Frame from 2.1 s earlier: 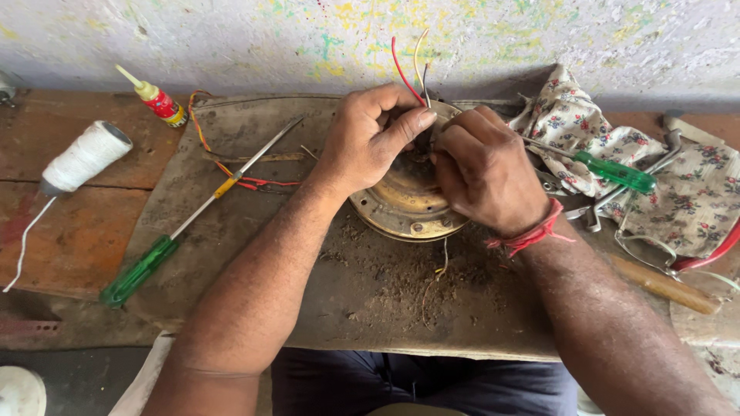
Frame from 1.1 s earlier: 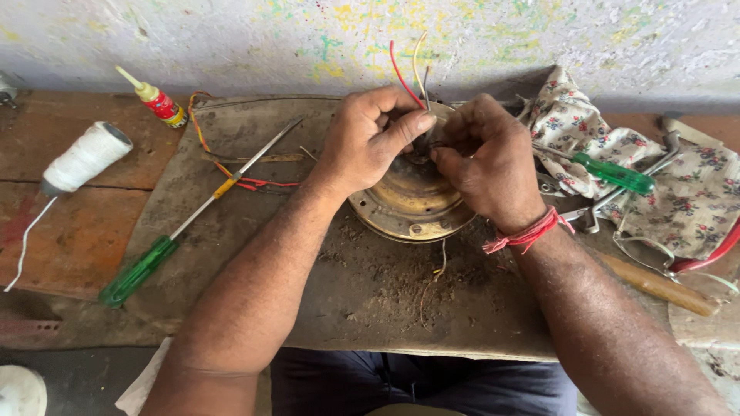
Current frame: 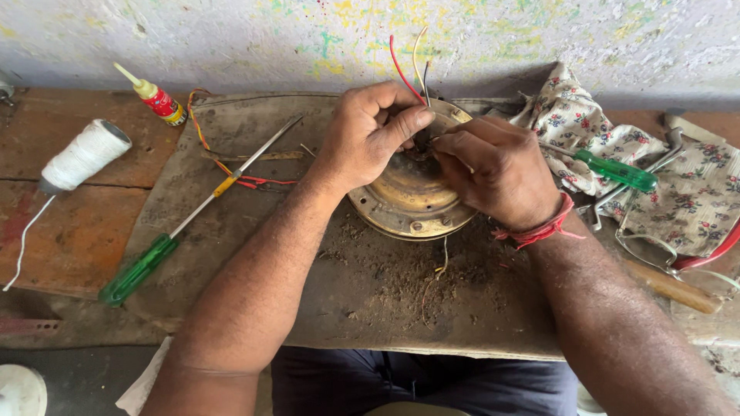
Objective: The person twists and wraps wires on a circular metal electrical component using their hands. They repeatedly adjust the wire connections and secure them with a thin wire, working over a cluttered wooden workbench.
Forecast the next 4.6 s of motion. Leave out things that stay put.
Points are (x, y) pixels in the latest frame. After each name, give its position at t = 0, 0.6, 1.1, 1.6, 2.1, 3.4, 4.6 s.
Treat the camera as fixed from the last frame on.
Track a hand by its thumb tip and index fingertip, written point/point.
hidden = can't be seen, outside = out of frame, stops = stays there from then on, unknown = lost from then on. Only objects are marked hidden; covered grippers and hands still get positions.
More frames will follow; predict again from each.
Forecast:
red, yellow and black wire bundle: (416, 81) (417, 80) (435, 99) (460, 109) stops
thin binding wire: (429, 146) (427, 147) (420, 165) (420, 165) (412, 166) (421, 164) (421, 168)
left hand: (428, 115)/(425, 116) (430, 113)/(420, 114) (443, 149)/(434, 132) (381, 116)/(390, 104) (397, 158)/(391, 156) (411, 150)/(401, 164) (407, 152)/(398, 154)
right hand: (442, 159)/(441, 147) (437, 152)/(439, 145) (465, 119)/(471, 107) (452, 129)/(458, 113) (445, 146)/(457, 112) (422, 171)/(419, 138) (425, 168)/(420, 139)

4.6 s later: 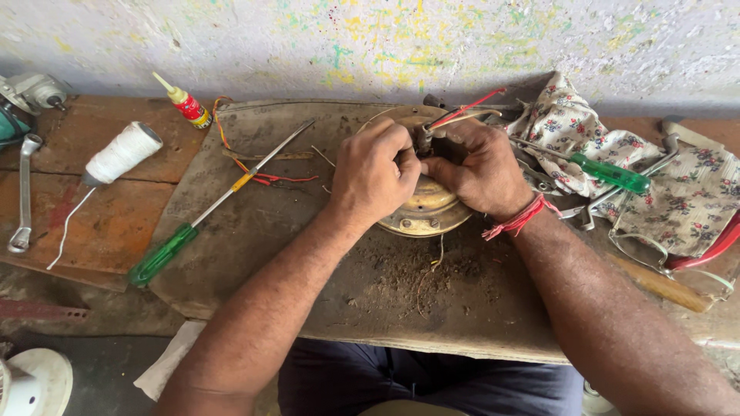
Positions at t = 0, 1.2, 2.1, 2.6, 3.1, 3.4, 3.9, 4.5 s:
red, yellow and black wire bundle: (462, 112) hidden (403, 134) (454, 103) (454, 115) (449, 114) (449, 112) (439, 114)
left hand: (410, 150)/(401, 152) (407, 150)/(409, 141) (410, 152)/(409, 138) (406, 150)/(399, 150) (408, 157)/(398, 155) (405, 156)/(396, 153) (409, 152)/(400, 150) (411, 153)/(401, 148)
right hand: (425, 164)/(421, 137) (413, 107)/(418, 113) (405, 125)/(396, 130) (455, 98)/(451, 109) (421, 153)/(414, 131) (429, 163)/(420, 136) (428, 161)/(422, 138) (421, 127)/(420, 122)

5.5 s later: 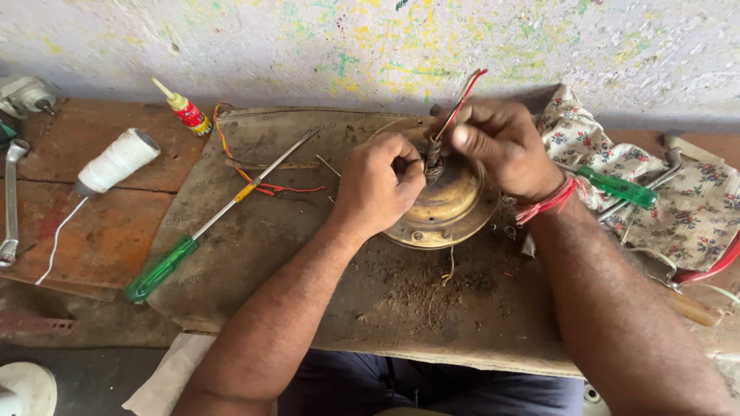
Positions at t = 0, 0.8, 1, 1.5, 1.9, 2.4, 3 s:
left hand: (418, 164)/(411, 162) (421, 168)/(408, 173) (428, 159)/(410, 161) (417, 165)/(413, 180) (422, 157)/(408, 166) (413, 164)/(408, 173) (420, 163)/(412, 162)
right hand: (452, 132)/(439, 133) (446, 162)/(444, 152) (448, 159)/(448, 146) stops

